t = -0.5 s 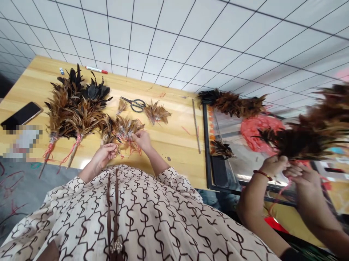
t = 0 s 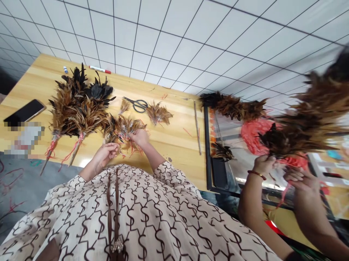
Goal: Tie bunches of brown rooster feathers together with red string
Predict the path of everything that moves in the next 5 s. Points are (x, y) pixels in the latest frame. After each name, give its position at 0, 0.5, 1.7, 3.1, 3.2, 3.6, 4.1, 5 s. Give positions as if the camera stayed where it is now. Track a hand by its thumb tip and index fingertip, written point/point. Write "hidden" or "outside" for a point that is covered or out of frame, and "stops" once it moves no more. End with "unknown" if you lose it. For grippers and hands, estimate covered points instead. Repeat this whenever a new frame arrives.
red string: (134, 146) (134, 146) (127, 151) (126, 154) (126, 154) (126, 155) (136, 145) (134, 149)
left hand: (119, 147)/(117, 146) (119, 146)/(118, 145) (127, 140)/(125, 141) (125, 146)/(122, 150) (125, 146)/(123, 149) (121, 147)/(122, 149) (117, 140)/(115, 144) (120, 138)/(117, 142)
right hand: (129, 133)/(132, 139) (131, 135)/(135, 139) (119, 141)/(124, 145) (120, 144)/(124, 144) (119, 143)/(124, 145) (119, 143)/(124, 145) (135, 129)/(139, 134) (133, 133)/(140, 137)

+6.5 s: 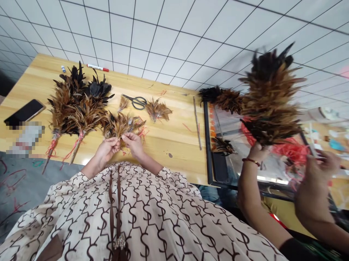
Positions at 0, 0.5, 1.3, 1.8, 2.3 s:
left hand: (120, 140)/(117, 140) (121, 139)/(118, 140) (125, 144)/(121, 146) (123, 143)/(124, 144) (119, 142)/(121, 145)

